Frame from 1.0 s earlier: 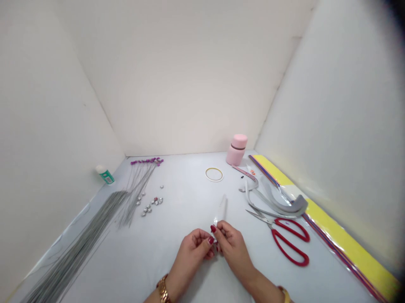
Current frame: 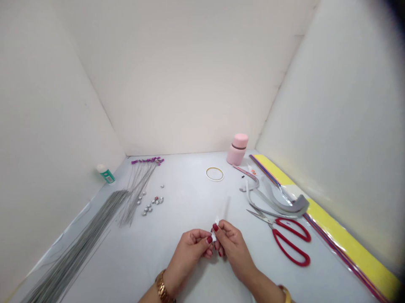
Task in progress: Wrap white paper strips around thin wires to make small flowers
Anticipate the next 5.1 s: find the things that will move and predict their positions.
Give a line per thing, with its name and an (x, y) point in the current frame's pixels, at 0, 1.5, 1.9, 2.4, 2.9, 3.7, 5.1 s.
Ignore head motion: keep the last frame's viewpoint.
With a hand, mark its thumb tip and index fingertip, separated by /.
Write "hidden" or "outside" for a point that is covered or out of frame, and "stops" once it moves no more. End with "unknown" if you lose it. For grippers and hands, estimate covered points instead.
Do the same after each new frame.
white paper strip: (214, 236) (211, 227) (210, 228) (211, 229) (208, 226) (206, 228) (211, 242)
left hand: (215, 237)/(215, 243) (212, 234)/(209, 237) (211, 235)/(209, 240) (209, 238)/(212, 242) (208, 233)/(209, 238) (207, 231)/(209, 241) (215, 265)/(214, 280)
right hand: (214, 225)/(216, 238) (210, 230)/(213, 241) (212, 227)/(213, 240) (212, 227)/(214, 235) (209, 231)/(213, 239) (209, 231)/(210, 239) (218, 221)/(219, 229)

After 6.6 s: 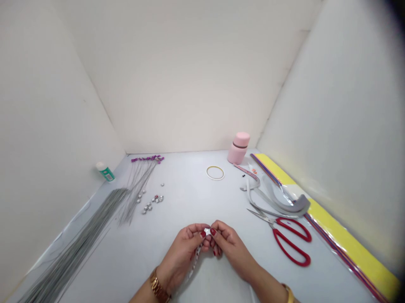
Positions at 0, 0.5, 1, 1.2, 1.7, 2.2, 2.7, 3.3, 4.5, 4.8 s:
left hand: (209, 234)/(210, 230) (209, 231)/(207, 241) (208, 236)/(208, 239) (207, 236)/(207, 241) (207, 235)/(206, 241) (207, 229)/(205, 240) (208, 231)/(207, 238) (199, 222)/(206, 237) (206, 229)/(204, 240) (206, 230)/(206, 242)
right hand: (211, 229)/(212, 239) (212, 229)/(212, 238) (211, 228)/(213, 238) (211, 232)/(211, 240) (211, 233)/(212, 241) (208, 236)/(211, 246) (209, 235)/(210, 244) (209, 235)/(211, 244) (208, 237)/(208, 244) (208, 233)/(210, 242)

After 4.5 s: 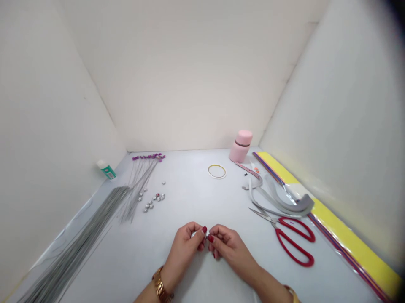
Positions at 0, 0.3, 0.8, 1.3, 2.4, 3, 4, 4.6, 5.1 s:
white paper strip: (207, 234) (207, 233) (207, 235) (208, 235) (208, 232) (205, 227) (210, 226) (209, 228) (208, 234)
left hand: (208, 228)/(205, 239) (207, 229)/(208, 241) (207, 228)/(207, 241) (208, 231)/(210, 246) (203, 228)/(205, 236) (210, 230)/(208, 241) (204, 235)/(211, 229) (207, 230)/(209, 236) (205, 227)/(207, 236)
right hand: (209, 237)/(210, 244) (210, 233)/(212, 242) (210, 234)/(211, 242) (210, 234)/(209, 238) (215, 227)/(215, 238) (213, 229)/(212, 238) (211, 233)/(209, 236) (213, 233)/(210, 233) (210, 236)/(209, 244)

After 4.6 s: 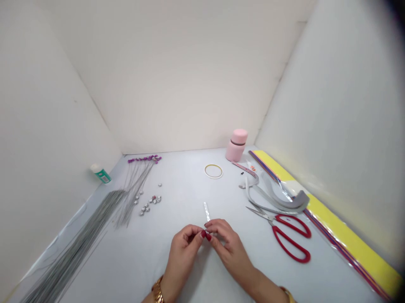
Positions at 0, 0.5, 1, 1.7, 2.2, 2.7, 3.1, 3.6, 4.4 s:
white paper strip: (206, 229) (205, 235) (205, 236) (210, 240) (210, 242) (207, 243) stops
right hand: (210, 234)/(207, 234) (207, 238)/(207, 245) (205, 236)/(205, 246) (208, 232)/(204, 236) (207, 232)/(207, 244) (205, 234)/(207, 246) (206, 234)/(205, 245) (209, 228)/(204, 237) (205, 235)/(204, 242)

